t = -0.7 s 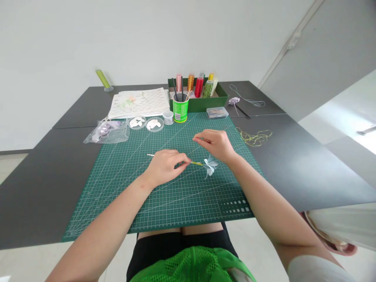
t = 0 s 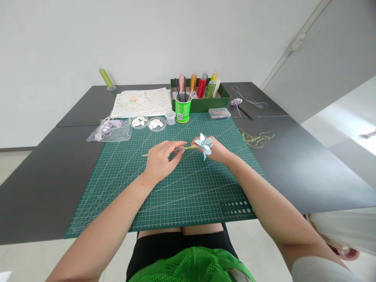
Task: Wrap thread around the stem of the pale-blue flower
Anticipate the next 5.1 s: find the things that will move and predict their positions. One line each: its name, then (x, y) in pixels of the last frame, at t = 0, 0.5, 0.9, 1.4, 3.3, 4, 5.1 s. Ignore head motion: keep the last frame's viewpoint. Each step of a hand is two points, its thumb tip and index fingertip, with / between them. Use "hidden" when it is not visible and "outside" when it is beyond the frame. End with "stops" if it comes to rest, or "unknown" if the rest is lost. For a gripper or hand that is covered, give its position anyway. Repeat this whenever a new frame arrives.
pale-blue flower with stem: (196, 146) (179, 131) (178, 130) (183, 138) (191, 140) (183, 134) (190, 134)
left hand: (183, 149)/(186, 146) (170, 139)/(172, 135) (169, 138)/(170, 135) (172, 143)/(175, 144) (180, 145)/(185, 143) (174, 142)/(178, 139) (179, 141)/(187, 150)
right hand: (194, 147)/(194, 151) (187, 151)/(182, 155) stops

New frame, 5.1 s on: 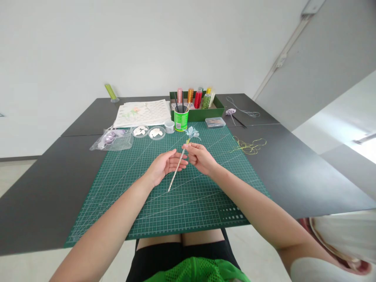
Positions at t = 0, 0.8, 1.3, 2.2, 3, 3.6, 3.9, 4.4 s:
pale-blue flower with stem: (188, 142) (184, 144) (186, 144) (185, 146) (183, 146) (182, 143) stops
left hand: (178, 149)/(185, 157) (185, 154)/(187, 160) (185, 153)/(183, 158) (185, 156)/(184, 160) (182, 154)/(184, 158) (179, 151)/(180, 153) (177, 151)/(177, 151) (173, 149)/(176, 148)
right hand: (183, 145)/(188, 151) (180, 149)/(185, 155) (180, 149)/(185, 152) (183, 147)/(179, 145) (184, 144)/(183, 149) (182, 149)/(182, 152) (182, 153)/(184, 158) (183, 158)/(181, 163)

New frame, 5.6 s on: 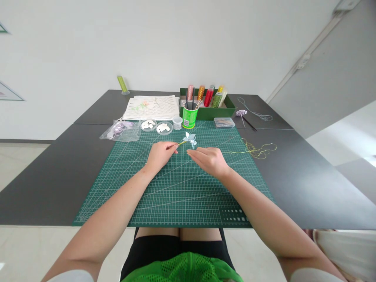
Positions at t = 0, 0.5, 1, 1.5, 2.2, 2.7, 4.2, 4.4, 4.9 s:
pale-blue flower with stem: (185, 142) (195, 158) (200, 168) (202, 162) (185, 135) (181, 135) (197, 164) (199, 167) (202, 169)
left hand: (177, 146)/(178, 153) (187, 157)/(186, 165) (191, 165)/(194, 168) (192, 161)/(194, 162) (178, 141)/(181, 140) (174, 141)/(177, 140) (187, 163)/(191, 163) (190, 165)/(192, 167) (193, 168)/(195, 170)
right hand: (191, 154)/(188, 155) (200, 145)/(197, 148) (199, 144)/(196, 145) (196, 147)/(195, 150) (192, 152)/(190, 156) (190, 154)/(188, 158) (198, 147)/(194, 148) stops

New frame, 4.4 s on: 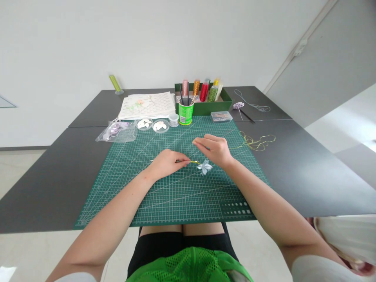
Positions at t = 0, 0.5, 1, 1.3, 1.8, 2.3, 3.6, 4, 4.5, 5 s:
pale-blue flower with stem: (197, 163) (201, 165) (191, 144) (181, 132) (177, 129) (183, 133) (170, 125) (178, 129) (181, 131) (180, 132)
left hand: (188, 162)/(191, 163) (192, 164)/(194, 166) (184, 147)/(186, 148) (175, 138)/(178, 135) (172, 136)/(175, 134) (178, 140)/(181, 139) (169, 132)/(171, 131) (173, 136)/(176, 135) (175, 138)/(179, 137) (174, 139)/(176, 139)
right hand: (196, 142)/(192, 144) (195, 142)/(193, 144) (195, 144)/(202, 153) (192, 145)/(192, 151) (191, 146)/(190, 151) (184, 151)/(180, 136) (265, 133)/(260, 128) (227, 126)/(219, 117) (181, 152)/(174, 144) (186, 149)/(182, 147)

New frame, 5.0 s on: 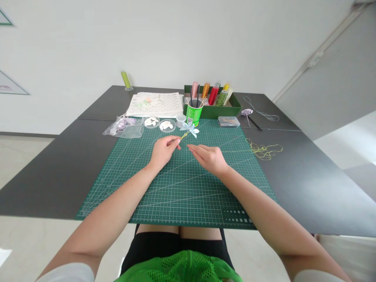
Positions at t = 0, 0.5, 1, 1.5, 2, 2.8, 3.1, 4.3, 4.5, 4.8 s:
pale-blue flower with stem: (186, 133) (191, 149) (199, 164) (201, 167) (200, 154) (185, 131) (190, 146) (203, 168) stops
left hand: (180, 140)/(182, 139) (187, 151)/(186, 154) (193, 163)/(192, 168) (194, 166)/(194, 170) (194, 154)/(193, 157) (179, 138)/(181, 137) (184, 149)/(187, 149) (194, 166)/(197, 169) stops
right hand: (192, 150)/(188, 149) (198, 149)/(195, 152) (200, 146)/(198, 149) (199, 146)/(197, 148) (196, 149)/(198, 154) (195, 151)/(193, 153) (197, 150)/(195, 151) (197, 149)/(196, 152) stops

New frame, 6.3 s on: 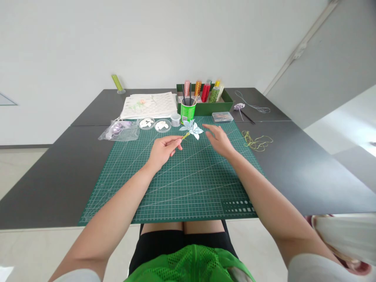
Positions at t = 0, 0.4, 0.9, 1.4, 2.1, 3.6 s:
pale-blue flower with stem: (187, 134) (185, 133) (184, 134) (190, 148) (200, 164) (181, 132)
left hand: (183, 140)/(185, 139) (181, 139)/(183, 137) (180, 139)/(181, 138) (186, 151)/(187, 154) (193, 164)/(195, 167) (177, 138)/(177, 142)
right hand: (208, 133)/(201, 127) (186, 145)/(182, 140) (189, 146)/(188, 150) (193, 147)/(194, 152) (195, 146)/(193, 149) (191, 151)/(188, 155)

